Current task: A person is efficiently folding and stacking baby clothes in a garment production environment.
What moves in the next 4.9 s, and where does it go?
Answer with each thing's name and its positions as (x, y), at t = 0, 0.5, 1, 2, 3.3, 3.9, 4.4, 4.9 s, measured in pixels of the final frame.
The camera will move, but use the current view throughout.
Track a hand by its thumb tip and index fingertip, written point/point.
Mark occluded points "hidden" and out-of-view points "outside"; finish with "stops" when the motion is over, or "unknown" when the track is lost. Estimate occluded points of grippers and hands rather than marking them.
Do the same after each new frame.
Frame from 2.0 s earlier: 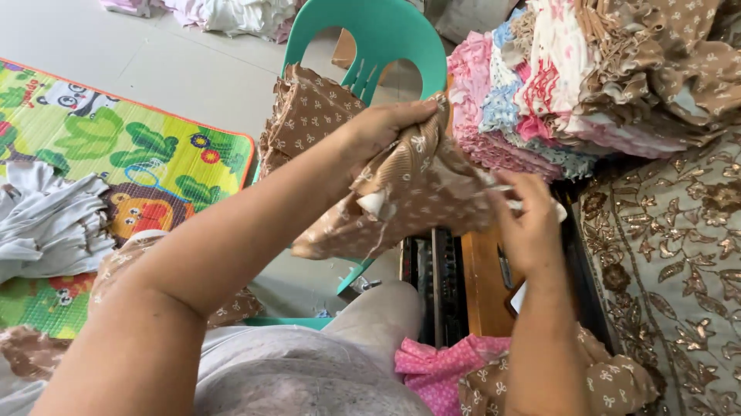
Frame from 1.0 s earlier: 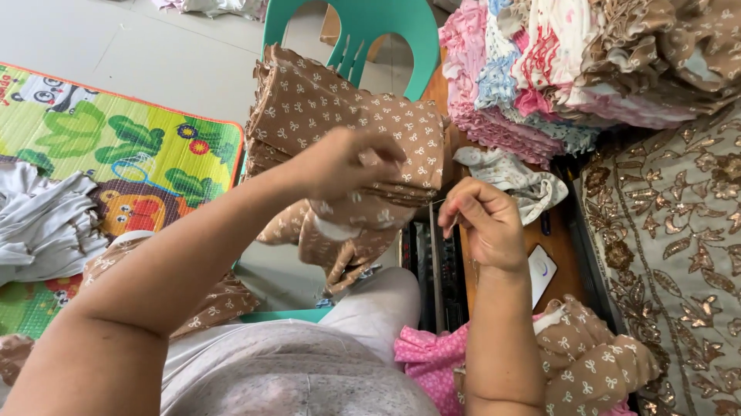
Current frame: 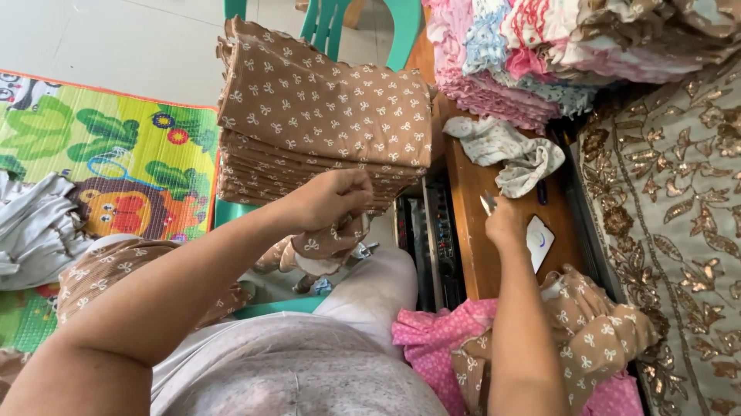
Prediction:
brown bow-print baby shirt: (324, 246) (321, 248) (295, 261) (300, 261) (269, 205) (298, 210) (288, 212) (279, 239)
small metal thread snips: (487, 206) (381, 221) (394, 226) (496, 228) stops
left hand: (368, 205)/(368, 210) (367, 199)/(370, 203) (362, 208)/(364, 217) (352, 222)/(385, 209) (278, 136)/(269, 140) (217, 115)/(212, 127) (191, 127)/(190, 130) (169, 273)/(177, 282)
right hand: (489, 213)/(491, 202) (385, 234)/(378, 223) (408, 227)/(400, 213) (370, 233)/(365, 211) (392, 251)/(388, 234) (413, 211)/(413, 215) (418, 206)/(398, 185) (390, 289)/(384, 296)

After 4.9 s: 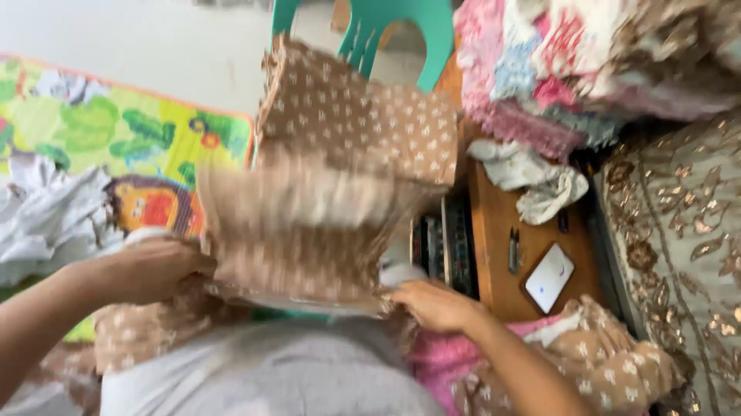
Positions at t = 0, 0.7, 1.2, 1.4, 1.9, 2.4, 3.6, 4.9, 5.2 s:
brown bow-print baby shirt: (303, 237) (321, 185) (362, 107) (392, 39) (370, 100) (363, 85) (361, 82) (346, 104) (330, 124)
left hand: (200, 258)/(206, 268) (235, 99)/(269, 96) (227, 98)/(247, 96) (229, 73)/(253, 57) outside (290, 17)/(280, 16) (279, 119)/(267, 118) (296, 116)/(309, 86) (287, 132)/(286, 104)
right hand: (406, 297)/(399, 302) (503, 190)/(495, 184) (501, 208)/(497, 201) (518, 181)/(512, 180) (463, 65)/(466, 64) (477, 92)/(477, 98) (476, 149)/(470, 159) (408, 132)/(409, 123) (449, 118)/(465, 105)

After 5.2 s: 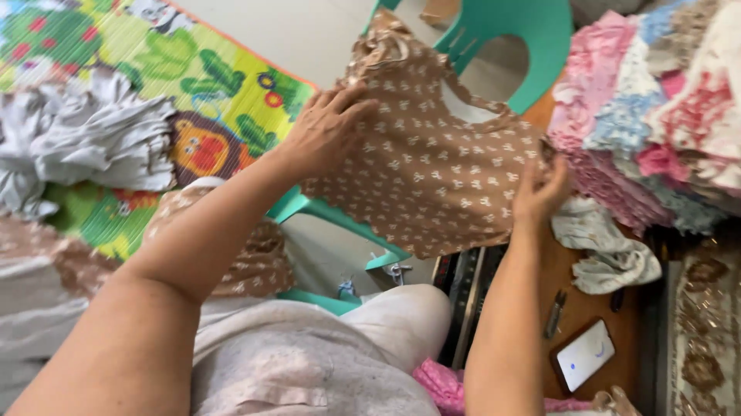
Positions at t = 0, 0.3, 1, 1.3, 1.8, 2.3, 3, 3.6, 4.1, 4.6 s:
brown bow-print baby shirt: (423, 162) (426, 201) stops
brown bow-print baby pants: (249, 254) (205, 235) (279, 257) (450, 292) (436, 314) (398, 229) (414, 242) (410, 267) (376, 277) (370, 236)
left hand: (361, 138)/(369, 110) (282, 273)/(270, 262) (271, 223)/(263, 227) (345, 257)/(368, 265) (508, 316)/(552, 275) (364, 218)/(369, 186) (338, 127)/(389, 110) (407, 244)/(448, 236) (466, 269)/(483, 207) (413, 238)/(505, 211)
right hand: (530, 166)/(553, 158) (406, 213)/(403, 211) (340, 262)/(334, 234) (731, 340)/(703, 292) (579, 303)/(579, 299) (532, 306)/(532, 270) (591, 273)/(596, 273) (590, 268)/(594, 264) (385, 305)/(395, 292) (389, 272)/(386, 257)

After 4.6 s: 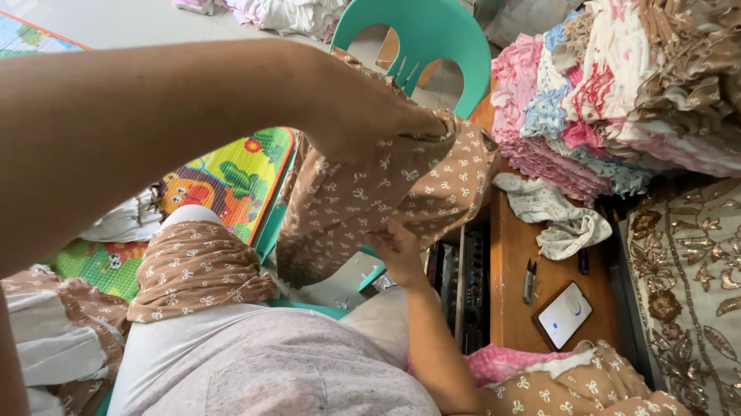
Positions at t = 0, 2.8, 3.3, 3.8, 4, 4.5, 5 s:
brown bow-print baby pants: (347, 202) (332, 106) (201, 161) (313, 210) (337, 249) (374, 231) (338, 193)
right hand: (369, 236)/(366, 227) (367, 222)/(375, 199) (411, 262)/(398, 240) (527, 225)/(525, 211) (474, 212)/(474, 190) (406, 196)/(413, 162) (342, 240)/(329, 251)

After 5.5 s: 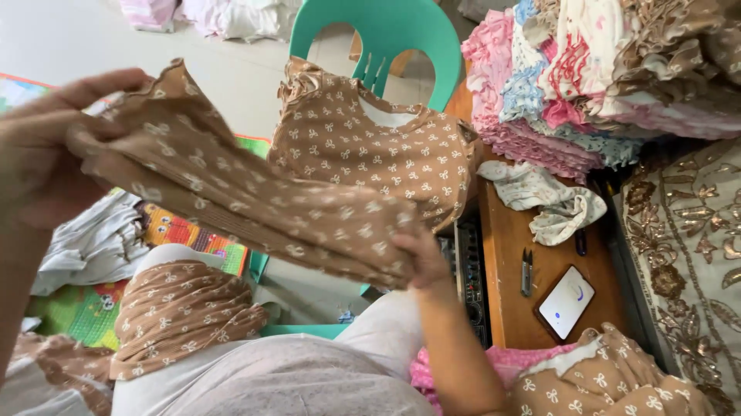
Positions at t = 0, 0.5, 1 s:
brown bow-print baby pants: (261, 202) (381, 146) (379, 146)
left hand: (115, 125)/(142, 71) (297, 114)/(299, 74) (298, 106)/(281, 79)
right hand: (392, 236)/(389, 210) (455, 165)/(475, 143) (457, 177)/(462, 153)

